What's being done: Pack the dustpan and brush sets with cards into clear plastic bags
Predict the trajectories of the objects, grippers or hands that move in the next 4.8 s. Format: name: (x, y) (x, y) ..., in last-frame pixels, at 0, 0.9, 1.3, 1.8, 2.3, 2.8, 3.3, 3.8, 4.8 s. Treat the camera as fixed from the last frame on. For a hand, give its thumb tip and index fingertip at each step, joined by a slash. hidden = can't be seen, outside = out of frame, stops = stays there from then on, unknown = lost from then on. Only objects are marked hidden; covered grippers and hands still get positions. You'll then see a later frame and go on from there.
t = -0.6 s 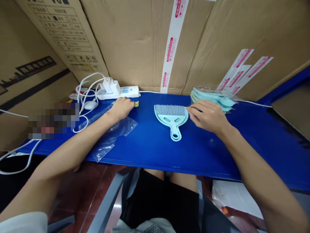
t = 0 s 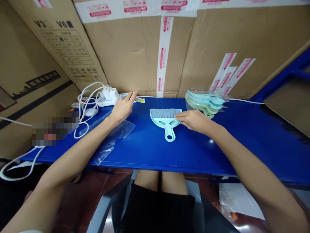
light blue dustpan and brush set: (166, 121) (166, 121) (166, 121) (166, 121) (166, 121) (166, 121) (168, 121) (168, 121) (180, 99)
yellow printed card: (139, 100) (140, 98) (165, 106) (171, 115) (172, 114) (171, 114) (168, 113) (170, 114) (193, 94)
clear plastic bag: (111, 137) (111, 137) (111, 137) (111, 137) (111, 137) (111, 137) (111, 137) (111, 137) (129, 146)
left hand: (130, 102)/(137, 91) (138, 102)/(135, 96) (164, 109)/(160, 108) (163, 117)/(160, 114) (168, 120)/(164, 115) (163, 116)/(158, 116) (155, 113)/(156, 107) (158, 113)/(160, 101) (132, 132)/(134, 124)
right hand: (181, 120)/(174, 120) (188, 111)/(181, 113) (187, 110)/(180, 108) (188, 109)/(183, 111) (186, 112)/(180, 112) (181, 111)/(178, 112) (181, 116)/(178, 112) (178, 114)/(177, 110) (189, 103)/(184, 95)

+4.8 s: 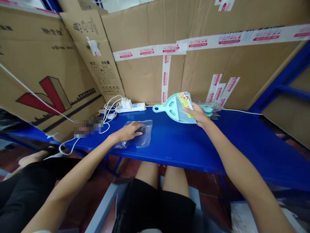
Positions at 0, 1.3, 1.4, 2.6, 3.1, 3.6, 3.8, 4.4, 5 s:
light blue dustpan and brush set: (176, 108) (174, 118) (174, 119) (165, 124) (164, 124) (163, 124) (162, 124) (158, 123) (167, 112)
yellow printed card: (186, 104) (181, 112) (180, 113) (173, 122) (174, 122) (173, 125) (170, 125) (168, 123) (176, 114)
clear plastic bag: (137, 135) (156, 132) (155, 133) (153, 135) (152, 133) (151, 132) (150, 130) (145, 123) (155, 111)
left hand: (140, 132)/(142, 127) (156, 116)/(160, 117) (157, 117)/(162, 117) (160, 117)/(161, 112) (160, 116)/(161, 110) (160, 116)/(161, 111) (161, 117)/(162, 111) (152, 104)/(152, 101) (155, 107)/(159, 104)
right hand: (181, 110)/(180, 105) (178, 117)/(179, 111) (176, 119)/(177, 113) (170, 121)/(169, 118) (173, 122)/(169, 118) (169, 122)/(168, 118) (167, 123)/(165, 117) (166, 121)/(164, 114) (176, 112)/(176, 104)

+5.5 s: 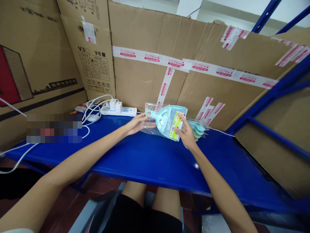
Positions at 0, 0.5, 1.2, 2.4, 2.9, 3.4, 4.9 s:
light blue dustpan and brush set: (169, 122) (164, 126) (154, 137) (160, 138) (160, 138) (177, 122) (177, 120)
yellow printed card: (178, 126) (174, 128) (167, 137) (172, 136) (172, 137) (186, 125) (186, 124)
clear plastic bag: (160, 121) (155, 126) (145, 142) (146, 156) (145, 155) (145, 148) (152, 149)
left hand: (150, 115)/(154, 114) (151, 121)/(154, 112) (149, 120)/(152, 119) (153, 132)/(153, 130) (151, 128)/(153, 127) (149, 129)/(149, 124) (147, 134)/(147, 135)
right hand: (174, 128)/(179, 113) (171, 131)/(172, 116) (165, 141)/(162, 124) (170, 141)/(165, 126) (168, 141)/(164, 126) (183, 127)/(185, 114) (183, 127)/(185, 112)

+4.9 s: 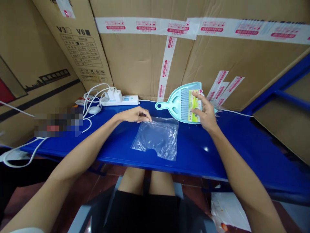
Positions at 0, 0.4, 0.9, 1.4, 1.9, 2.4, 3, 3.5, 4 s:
light blue dustpan and brush set: (183, 104) (175, 119) (162, 139) (153, 122) (165, 113) (166, 112) (167, 113) (168, 110) (167, 109)
yellow printed card: (195, 106) (187, 116) (174, 130) (167, 122) (177, 113) (177, 113) (175, 115) (179, 111) (173, 109)
clear plastic bag: (157, 137) (153, 146) (148, 150) (144, 123) (158, 112) (157, 112) (160, 115) (164, 112) (163, 111)
left hand: (150, 122)/(151, 123) (152, 123)/(153, 124) (155, 125)/(155, 126) (132, 88)/(136, 95) (152, 112)/(154, 102) (151, 110)/(155, 102) (151, 112)/(158, 102) (150, 105)/(156, 105) (148, 102)/(153, 103)
right hand: (190, 110)/(192, 93) (184, 121)/(178, 106) (172, 136)/(161, 122) (163, 126)/(164, 108) (172, 118)/(178, 100) (172, 119)/(177, 98) (171, 122)/(174, 101) (178, 111)/(182, 100) (184, 107)/(186, 98)

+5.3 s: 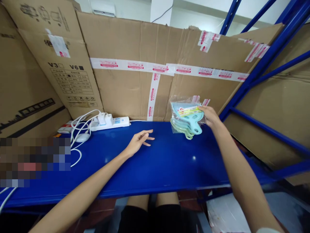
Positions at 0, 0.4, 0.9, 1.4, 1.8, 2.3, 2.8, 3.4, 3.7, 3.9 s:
light blue dustpan and brush set: (188, 115) (185, 121) (185, 121) (185, 121) (186, 120) (181, 123) (180, 122) stops
yellow printed card: (189, 111) (186, 117) (186, 117) (186, 117) (187, 118) (182, 119) (181, 118) stops
clear plastic bag: (186, 113) (185, 121) (185, 121) (185, 121) (187, 120) (182, 123) (181, 121) (179, 119) stops
stack of bagged blue dustpan sets: (186, 123) (186, 123) (186, 123) (186, 123) (184, 125) (180, 128) (178, 126) stops
stack of bagged green dustpan sets: (185, 130) (185, 130) (185, 130) (185, 130) (181, 131) (176, 135) (176, 133) stops
left hand: (150, 134)/(154, 132) (152, 138)/(153, 138) (152, 139)/(153, 139) (151, 140)/(152, 140) (151, 141)/(152, 142) stops
right hand: (194, 108)/(194, 110) (192, 116)/(194, 116) (193, 125)/(199, 121) (187, 136)/(192, 135) (186, 142)/(192, 140) (185, 143)/(189, 143) unknown

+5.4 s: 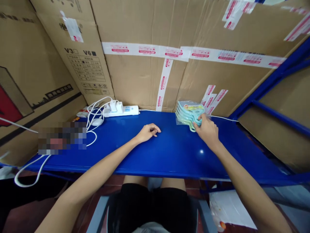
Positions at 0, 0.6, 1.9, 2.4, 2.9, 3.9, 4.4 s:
light blue dustpan and brush set: (192, 111) (195, 107) (175, 116) (176, 117) (174, 117) (175, 118) (181, 117)
yellow printed card: (193, 107) (196, 103) (177, 114) (177, 115) (175, 115) (176, 116) (183, 114)
clear plastic bag: (192, 110) (195, 107) (175, 116) (176, 117) (174, 117) (175, 117) (181, 116)
stack of bagged blue dustpan sets: (189, 115) (193, 113) (173, 129) (174, 130) (173, 129) (174, 128) (179, 127)
left hand: (159, 131)/(160, 132) (160, 128)/(159, 129) (156, 130)/(158, 128) (159, 131)/(158, 125) (158, 133)/(159, 121) (158, 130)/(157, 122) (157, 126)/(155, 121)
right hand: (194, 122)/(198, 120) (200, 119)/(203, 120) unknown

